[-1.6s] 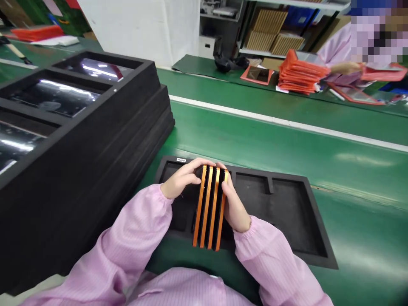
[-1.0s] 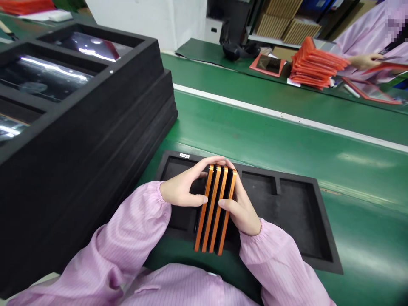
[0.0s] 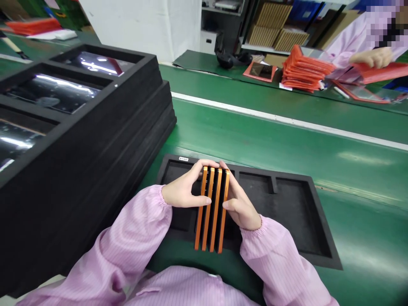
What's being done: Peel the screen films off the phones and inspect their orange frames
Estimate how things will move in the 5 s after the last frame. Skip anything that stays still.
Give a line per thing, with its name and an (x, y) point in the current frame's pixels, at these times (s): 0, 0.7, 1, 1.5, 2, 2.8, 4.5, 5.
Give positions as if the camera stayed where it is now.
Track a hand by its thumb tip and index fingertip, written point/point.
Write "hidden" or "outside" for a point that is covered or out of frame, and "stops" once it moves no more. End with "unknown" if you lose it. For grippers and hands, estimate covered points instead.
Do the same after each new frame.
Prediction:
stack of orange-framed phones: (212, 209) (211, 211) (212, 212) (213, 211) (213, 212) (213, 214) (224, 249) (219, 220)
left hand: (212, 203)/(219, 167) (208, 198)/(220, 169) (209, 198)/(222, 171) (209, 191)/(223, 170) (213, 190)/(225, 172) (212, 200)/(223, 172) outside/(212, 198) (213, 244)/(232, 249)
right hand: (222, 204)/(219, 161) (219, 196)/(220, 164) (220, 197)/(221, 167) (224, 189)/(222, 167) (220, 187)/(223, 167) (218, 196)/(223, 168) unknown

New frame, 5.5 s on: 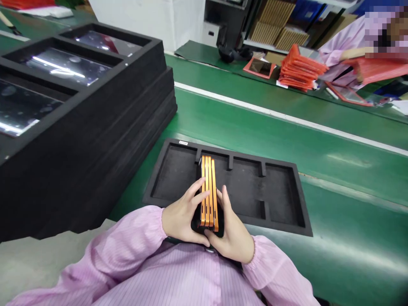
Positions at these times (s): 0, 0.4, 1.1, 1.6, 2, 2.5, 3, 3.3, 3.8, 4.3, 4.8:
left hand: (206, 247)/(209, 192) (206, 221)/(203, 170) (204, 153)/(214, 155) (202, 152)/(213, 156) stops
right hand: (209, 229)/(224, 187) (213, 232)/(216, 188) (221, 168)/(214, 161) (218, 170)/(213, 162) stops

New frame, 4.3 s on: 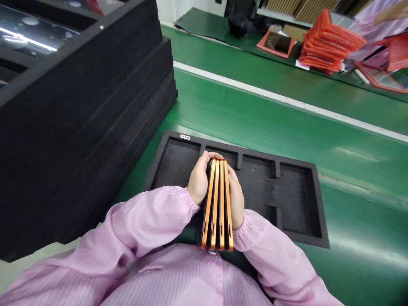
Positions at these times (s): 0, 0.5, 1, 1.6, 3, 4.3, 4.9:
stack of orange-framed phones: (217, 205) (218, 204) (215, 210) (220, 212) (231, 202) (236, 219) (236, 219)
orange-framed phone: hidden hidden hidden hidden hidden (220, 205) (259, 208)
left hand: (206, 152)/(221, 159) (205, 152)/(221, 159) (210, 172)/(208, 160) (195, 217)/(220, 205) unknown
right hand: (226, 173)/(218, 162) (226, 172)/(219, 163) (219, 182)/(216, 166) (225, 230)/(229, 212) (226, 164)/(216, 174) (270, 182)/(279, 165) (250, 238)/(259, 205)

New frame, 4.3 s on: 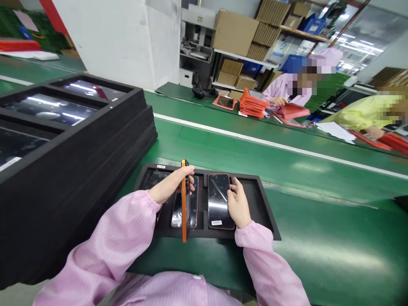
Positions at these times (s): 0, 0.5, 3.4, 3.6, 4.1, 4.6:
stack of orange-framed phones: (193, 204) (193, 204) (361, 248) stops
black foam tray: (205, 202) (205, 202) (363, 252) stops
orange-framed phone: (185, 201) (212, 202) outside outside stops
left hand: (195, 164)/(195, 175) (205, 186)/(204, 183) unknown
right hand: (228, 189)/(233, 177) (214, 230)/(216, 203) outside (318, 254)/(328, 247) outside outside

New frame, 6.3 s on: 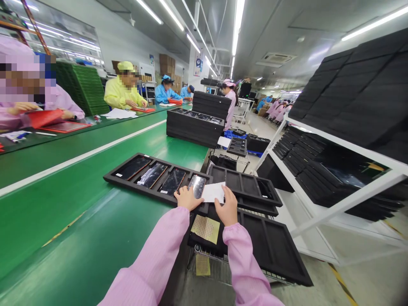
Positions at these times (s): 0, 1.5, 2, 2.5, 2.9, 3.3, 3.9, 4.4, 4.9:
right hand: (216, 200)/(220, 188) outside unknown

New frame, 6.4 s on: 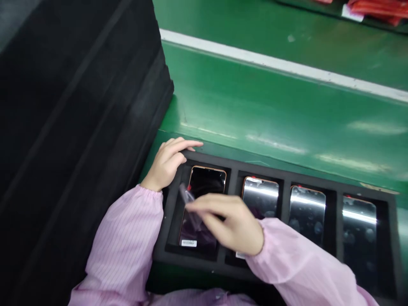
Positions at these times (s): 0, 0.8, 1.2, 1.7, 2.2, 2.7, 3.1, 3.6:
clear screen film with red tab: (191, 208) (203, 200) (186, 215) (197, 208) (203, 208) (220, 207) (222, 206) (199, 192)
left hand: (183, 159)/(203, 146) (192, 185)/(207, 149) (195, 185)/(206, 150) (192, 183)/(207, 150) (183, 165)/(203, 143) (185, 163)/(205, 144) (184, 165)/(205, 144) (183, 171)/(205, 147)
right hand: (201, 209)/(185, 211) (209, 189)/(198, 186) (199, 201)/(189, 182) (206, 183)/(209, 156) (216, 184)/(208, 184) (233, 190)/(231, 201) (237, 192)/(235, 204) (204, 210)/(190, 190)

